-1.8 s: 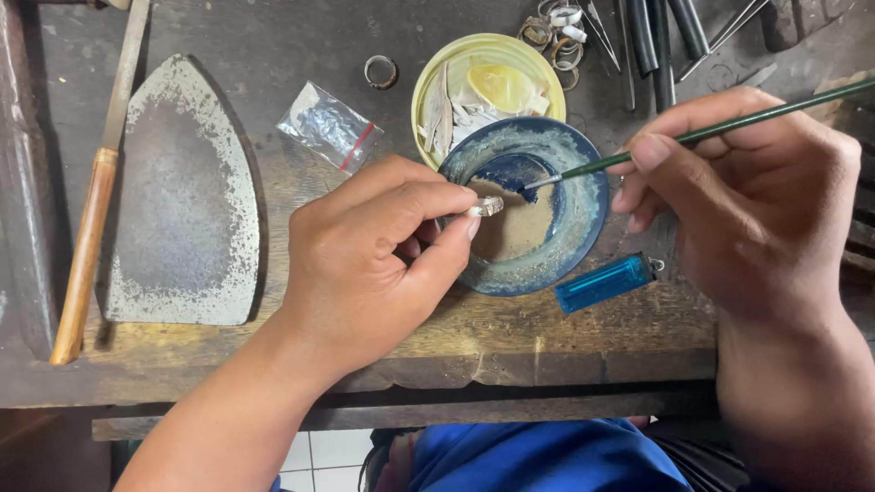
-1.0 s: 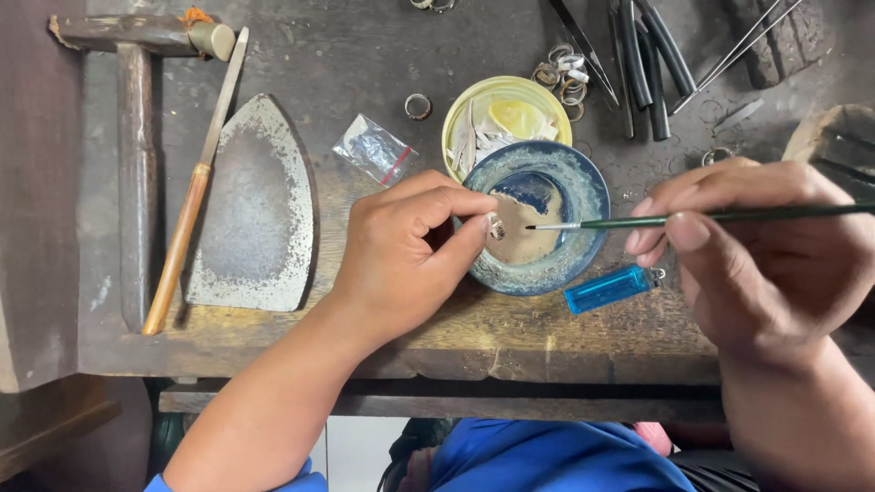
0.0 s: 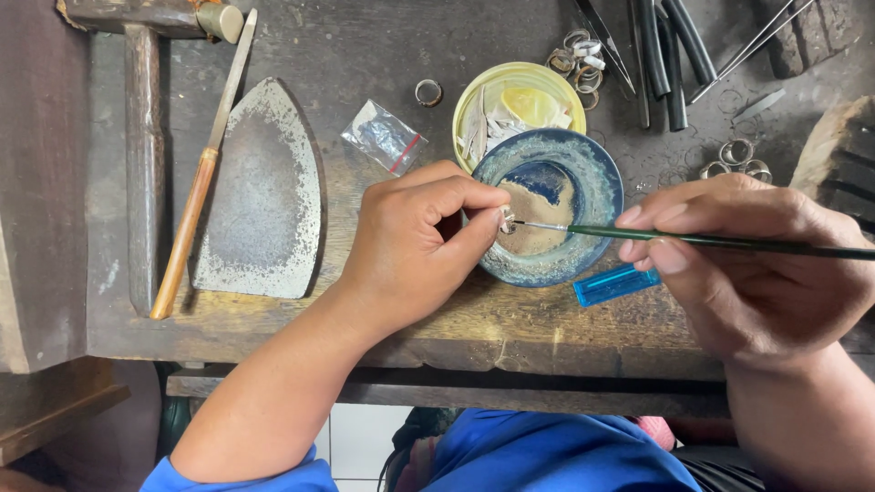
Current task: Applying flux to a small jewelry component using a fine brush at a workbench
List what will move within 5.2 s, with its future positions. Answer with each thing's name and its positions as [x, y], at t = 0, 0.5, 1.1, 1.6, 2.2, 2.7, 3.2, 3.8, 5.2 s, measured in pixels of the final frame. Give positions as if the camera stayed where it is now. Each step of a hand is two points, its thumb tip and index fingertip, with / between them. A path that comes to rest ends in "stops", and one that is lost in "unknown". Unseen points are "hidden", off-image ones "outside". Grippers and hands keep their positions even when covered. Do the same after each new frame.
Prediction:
fine green-handled brush: [697, 239] [720, 150] [708, 154] [714, 160] [700, 234] [700, 239] [705, 156] [708, 205] [687, 242]
right hand: [664, 241]/[675, 219] [651, 162]/[649, 165] [639, 157]/[639, 168] [650, 168]/[653, 164] [653, 237]/[669, 215] [663, 243]/[674, 226] [633, 160]/[638, 170] [677, 207]/[664, 199] [652, 241]/[668, 224]

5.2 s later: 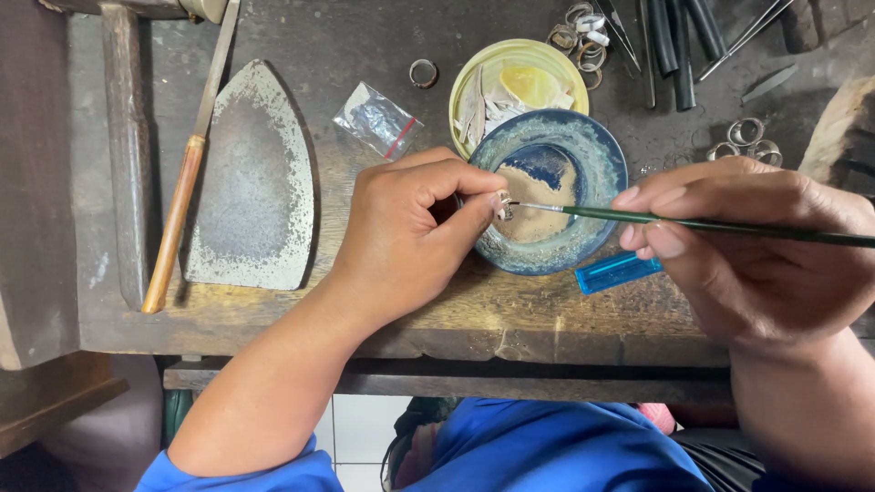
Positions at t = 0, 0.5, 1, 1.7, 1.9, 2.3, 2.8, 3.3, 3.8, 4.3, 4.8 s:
small silver ring: [503, 205] [505, 204] [506, 212] [500, 189] stops
fine green-handled brush: [697, 224] [697, 229] [725, 157] [719, 128] [704, 129] [693, 128] [701, 124] [716, 185] [704, 200] stops
left hand: [497, 192]/[506, 191] [498, 191]/[506, 187] [493, 202]/[498, 211] [488, 187]/[486, 194] [488, 190]/[484, 193] [491, 186]/[488, 193] stops
right hand: [659, 224]/[677, 205] [661, 231]/[676, 208] [644, 182]/[640, 196] [659, 134]/[661, 137] [635, 142]/[639, 138] [625, 136]/[629, 144] [626, 137]/[632, 139] [673, 191]/[696, 169] [654, 203]/[668, 182] [649, 202]/[670, 188] [661, 203]/[679, 186]

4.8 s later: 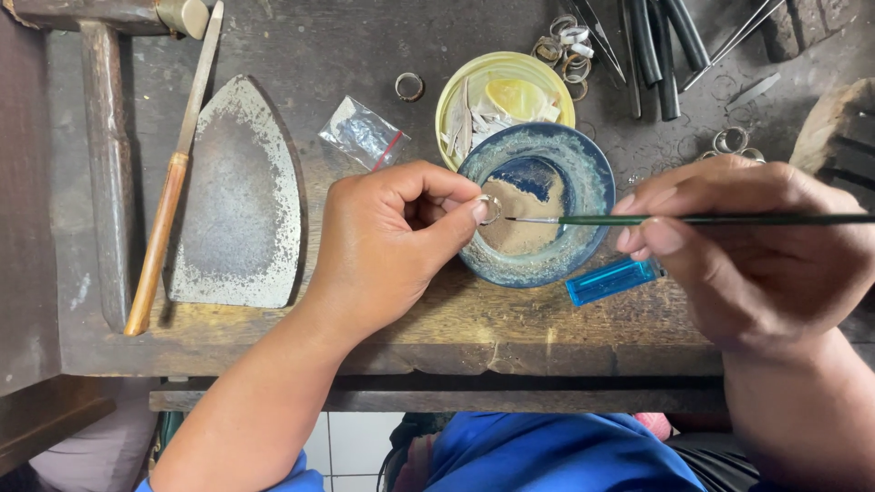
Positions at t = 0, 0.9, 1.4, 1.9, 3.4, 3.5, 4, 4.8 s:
fine green-handled brush: [694, 220] [680, 149] [682, 224] [675, 231] [676, 153] [676, 154] [709, 191] [694, 231]
left hand: [483, 207]/[480, 207] [473, 210]/[487, 195] [484, 212]/[494, 194] [482, 210]/[492, 196] [471, 199]/[476, 208] [473, 198]/[479, 208] [487, 205]/[485, 200] [486, 205]/[488, 196]
right hand: [649, 224]/[666, 206] [612, 155]/[618, 159] [650, 233]/[648, 211] [637, 242]/[643, 220] [610, 160]/[610, 160] [610, 159]/[614, 159] [685, 197]/[691, 185] [654, 231]/[671, 212]

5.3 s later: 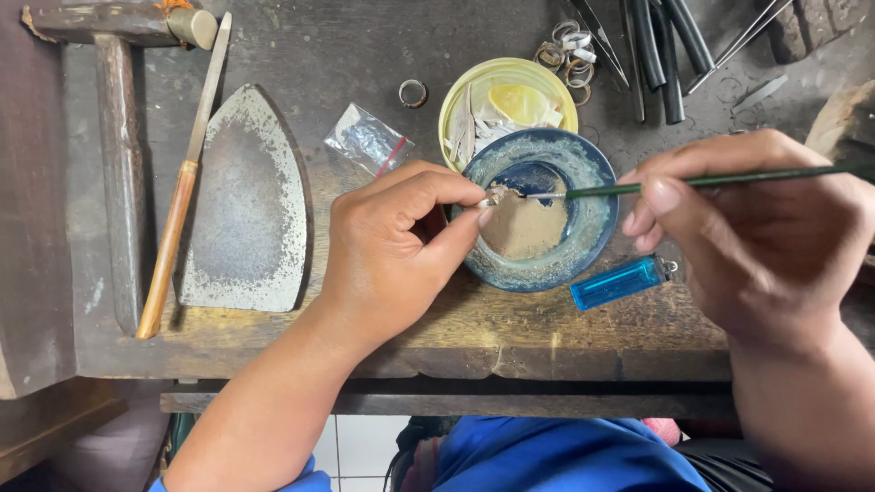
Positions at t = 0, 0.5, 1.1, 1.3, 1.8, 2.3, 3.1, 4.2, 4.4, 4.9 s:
fine green-handled brush: [703, 182] [677, 158] [678, 157] [684, 158] [694, 229] [689, 232] [680, 241] [670, 277] [690, 197] [676, 175]
left hand: [486, 207]/[484, 205] [480, 204]/[474, 214] [480, 204]/[474, 214] [480, 205]/[474, 215] [487, 211]/[485, 213] [487, 211]/[485, 213] [489, 212]/[487, 219] [494, 220]/[484, 231] stops
right hand: [647, 176]/[640, 185] [607, 161]/[609, 169] [609, 164]/[609, 165] [616, 163]/[620, 165] [643, 225]/[669, 215] [635, 228]/[666, 213] [632, 232]/[660, 222] [614, 246]/[627, 246] [647, 188]/[650, 191] [615, 167]/[617, 175]

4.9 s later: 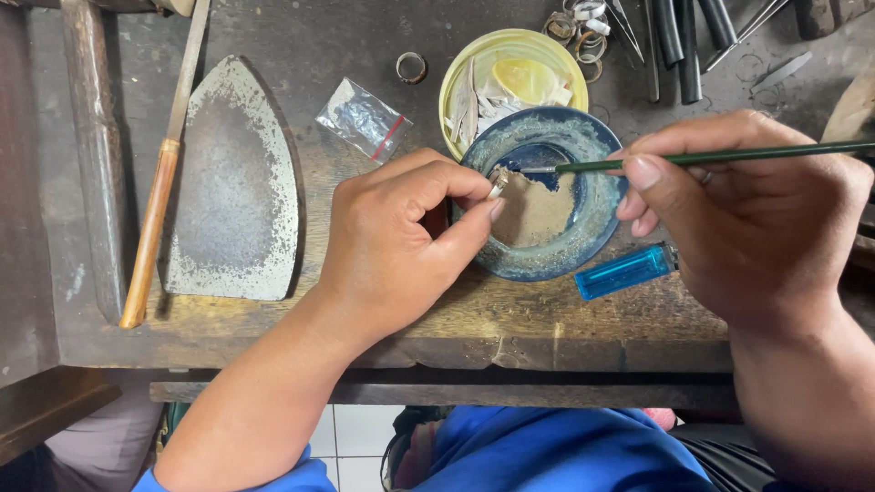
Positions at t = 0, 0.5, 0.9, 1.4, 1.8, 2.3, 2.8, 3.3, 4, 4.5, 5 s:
fine green-handled brush: [697, 159] [712, 173] [704, 227] [699, 231] [697, 236] [703, 235] [707, 240] [724, 189] [703, 149] [720, 216] [712, 230]
left hand: [491, 200]/[486, 211] [493, 198]/[488, 209] [494, 204]/[488, 215] [494, 204]/[484, 219] [494, 202]/[488, 217] [496, 203]/[490, 215] [492, 198]/[494, 201] [492, 196]/[494, 195] [486, 191]/[488, 193] [490, 198]/[496, 193] [488, 198]/[494, 197]
right hand: [630, 149]/[632, 158] [675, 168]/[661, 168] [641, 214]/[670, 208] [640, 218]/[665, 208] [641, 218]/[665, 213] [645, 213]/[661, 208] [653, 213]/[672, 213] [695, 184]/[691, 182] [636, 148]/[640, 152] [686, 223]/[702, 198] [664, 220]/[686, 205]

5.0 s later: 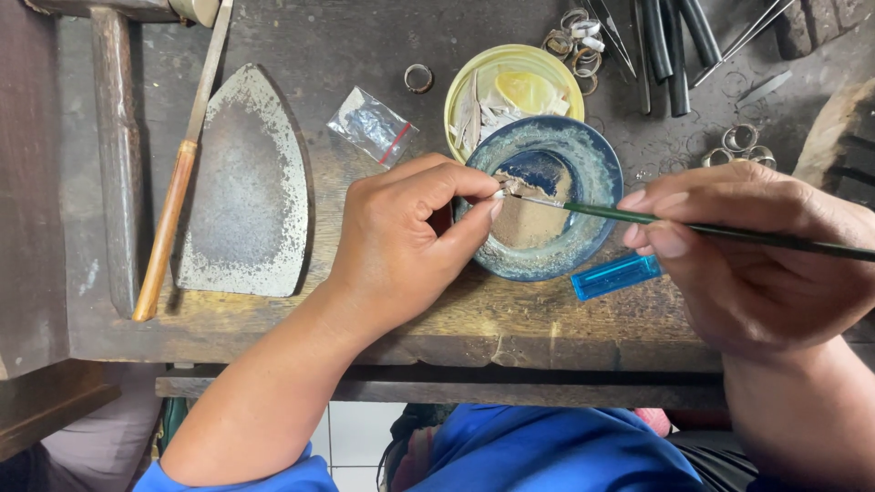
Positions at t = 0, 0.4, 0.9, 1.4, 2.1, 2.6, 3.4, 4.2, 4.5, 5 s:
small silver ring: [502, 190] [503, 191] [502, 192] [505, 206] [500, 214] [501, 215] [500, 213] [485, 216] [483, 218] [486, 223]
fine green-handled brush: [697, 227] [702, 226] [694, 231] [711, 235] [703, 237] [698, 239] [706, 223] [721, 158] [795, 254] [780, 341]
left hand: [491, 198]/[497, 197] [491, 202]/[496, 193] [488, 200]/[497, 191] [492, 209]/[492, 202] [492, 215]/[488, 218] [493, 215]/[486, 222] [488, 208]/[488, 215] [484, 212]/[491, 194] [486, 214]/[492, 200] [487, 218]/[498, 204]
right hand: [654, 218]/[674, 204] [673, 225]/[689, 207] [656, 220]/[673, 211] [690, 239]/[683, 229] [676, 239]/[688, 216] [667, 239]/[683, 220] [693, 222]/[679, 219] [630, 174]/[644, 195] [798, 272]/[837, 264] [818, 351]/[793, 326]

